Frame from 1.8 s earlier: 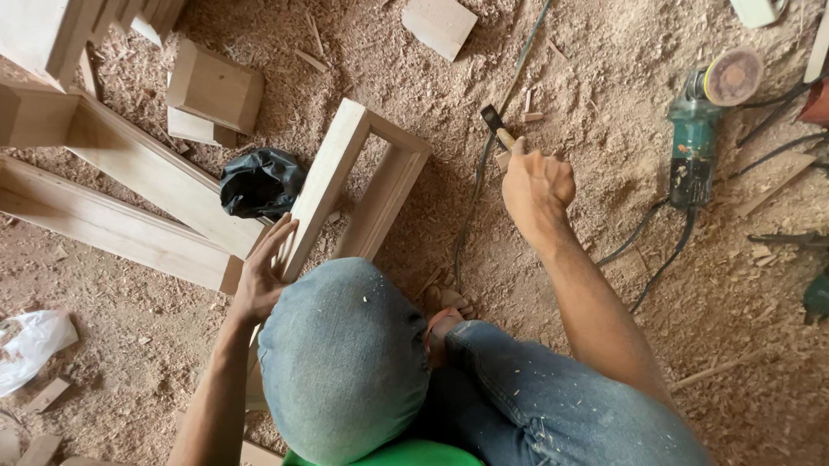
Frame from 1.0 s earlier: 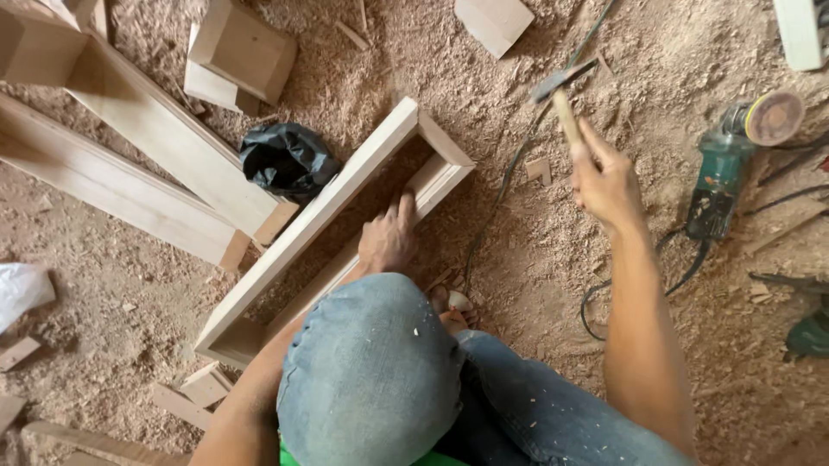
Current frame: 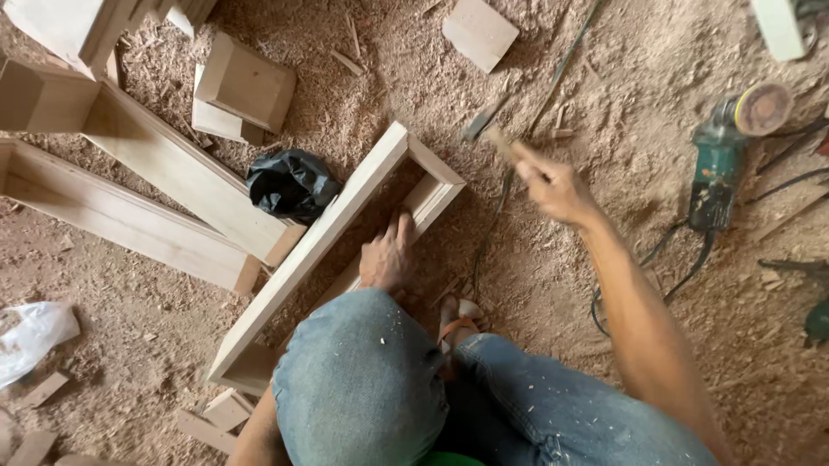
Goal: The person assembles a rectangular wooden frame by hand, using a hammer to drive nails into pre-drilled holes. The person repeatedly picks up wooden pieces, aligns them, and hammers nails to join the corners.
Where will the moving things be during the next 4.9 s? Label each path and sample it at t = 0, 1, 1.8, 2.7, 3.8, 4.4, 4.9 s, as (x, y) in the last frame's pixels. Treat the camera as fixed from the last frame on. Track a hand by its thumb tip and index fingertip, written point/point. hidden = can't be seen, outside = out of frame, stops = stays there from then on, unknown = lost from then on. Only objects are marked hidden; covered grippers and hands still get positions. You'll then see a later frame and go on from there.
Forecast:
rectangular wooden frame: (337, 252) (372, 232) (380, 238) (380, 238) (350, 234) (328, 249) (321, 261)
hammer with wooden handle: (505, 146) (514, 168) (498, 165) (506, 161) (513, 171) (470, 183) (465, 183)
small metal nails: hidden hidden hidden (432, 174) (437, 142) (429, 144) hidden
left hand: (405, 249)/(404, 211) (345, 233)/(330, 235) (293, 199)/(292, 193) (435, 178)/(430, 170) (442, 158)/(436, 141) (437, 160)/(432, 144) (396, 165)/(390, 119)
right hand: (519, 174)/(514, 149) (533, 200)/(521, 155) (526, 192)/(516, 158) (521, 183)/(520, 157) (523, 211)/(527, 180) (494, 215)/(497, 187) (485, 219)/(491, 187)

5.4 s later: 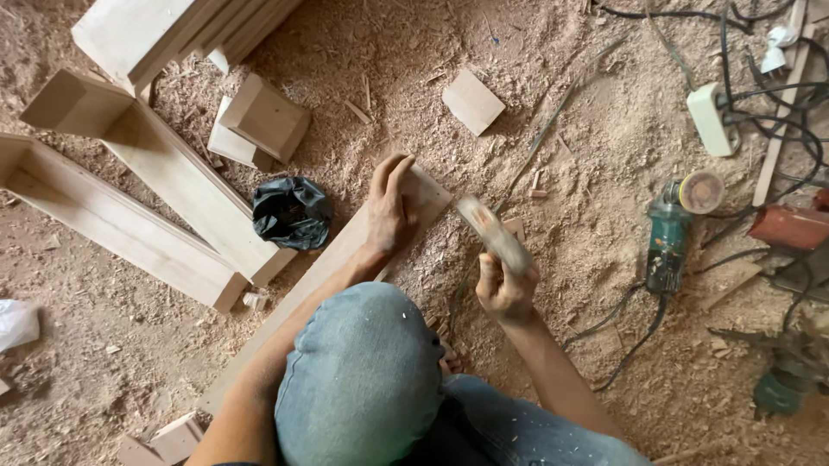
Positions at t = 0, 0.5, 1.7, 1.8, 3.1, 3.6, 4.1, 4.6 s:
rectangular wooden frame: (324, 274) (353, 261) stops
hammer with wooden handle: (492, 236) (448, 219) (455, 212) (455, 210) (455, 190) (429, 178) (459, 193) (454, 182)
small metal nails: hidden hidden hidden (379, 172) (401, 158) hidden hidden hidden
left hand: (418, 198)/(411, 156) (360, 192)/(355, 174) (344, 192)/(352, 194) (370, 174)/(372, 181) (405, 162)/(403, 157) (397, 167)/(393, 149) (369, 167)/(368, 141) (373, 168)/(377, 142)
right hand: (482, 248)/(489, 226) (462, 249)/(467, 214) (466, 245)/(474, 210) (466, 245)/(475, 210) (463, 226)/(472, 194) (446, 222)/(460, 184) (452, 205)/(458, 173) (464, 206)/(463, 170)

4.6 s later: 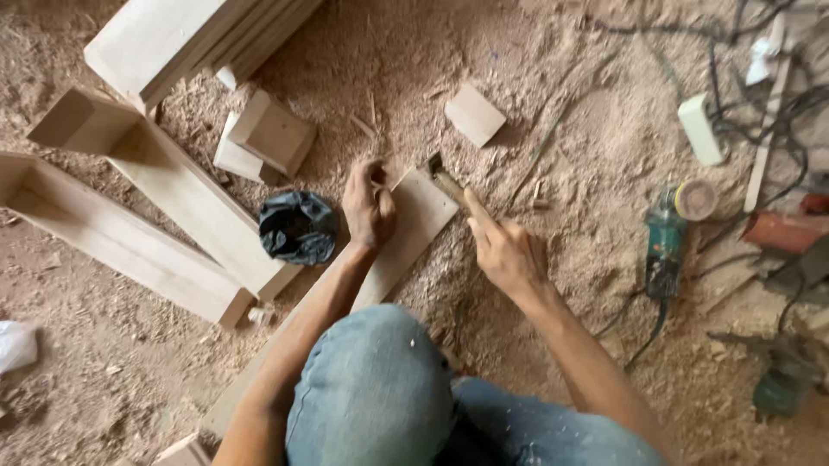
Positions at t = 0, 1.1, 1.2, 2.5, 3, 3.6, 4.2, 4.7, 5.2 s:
rectangular wooden frame: (376, 272) (440, 248) (428, 251) (397, 275) (394, 271) (377, 280) (294, 354) outside outside
hammer with wooden handle: (456, 193) (496, 204) (496, 206) (479, 209) (446, 166) (459, 193) (504, 281) (504, 281) hidden
left hand: (373, 178)/(378, 153) (380, 259)/(370, 232) (361, 263)/(356, 239) (329, 291)/(322, 263) (313, 319)/(305, 289) (295, 351)/(285, 319) (244, 327)/(220, 289) (270, 277)/(235, 265) (426, 278)/(404, 221)
right hand: (466, 216)/(464, 181) (531, 244)/(521, 201) (530, 242)/(522, 204) (507, 212)/(491, 193) (467, 176)/(456, 157) (473, 215)/(468, 187) (639, 298)/(639, 275) (601, 437)/(585, 360) (549, 363)/(527, 323)

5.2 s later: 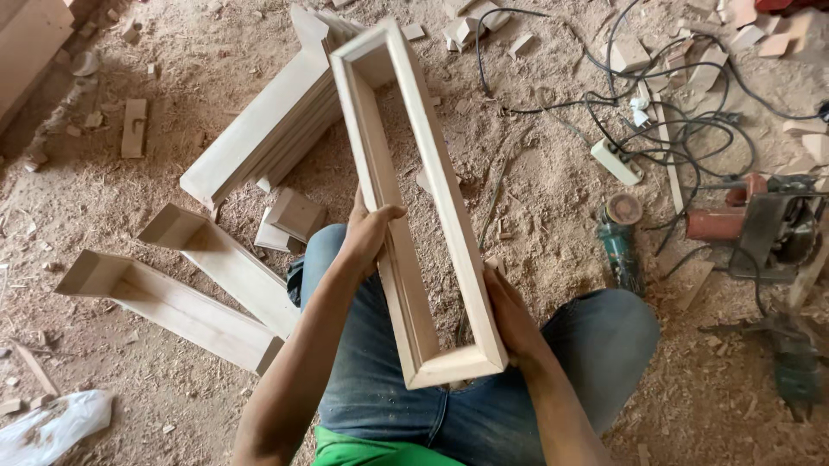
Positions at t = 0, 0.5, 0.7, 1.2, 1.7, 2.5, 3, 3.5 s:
rectangular wooden frame: (414, 214) (440, 216) (439, 212) (457, 190) (457, 182) (499, 185) (665, 405) (544, 457)
left hand: (392, 202)/(381, 184) (391, 201)/(412, 222) (389, 190)/(410, 207) (402, 165)/(428, 170) (403, 159)/(428, 162) (449, 237)/(468, 220) (482, 291)/(503, 274) (300, 188)/(302, 180)
right hand: (490, 266)/(483, 262) (486, 262)/(464, 267) (485, 254)/(468, 251) (506, 220)/(483, 217) (508, 212)/(485, 206) (522, 326)/(525, 279) outside outside

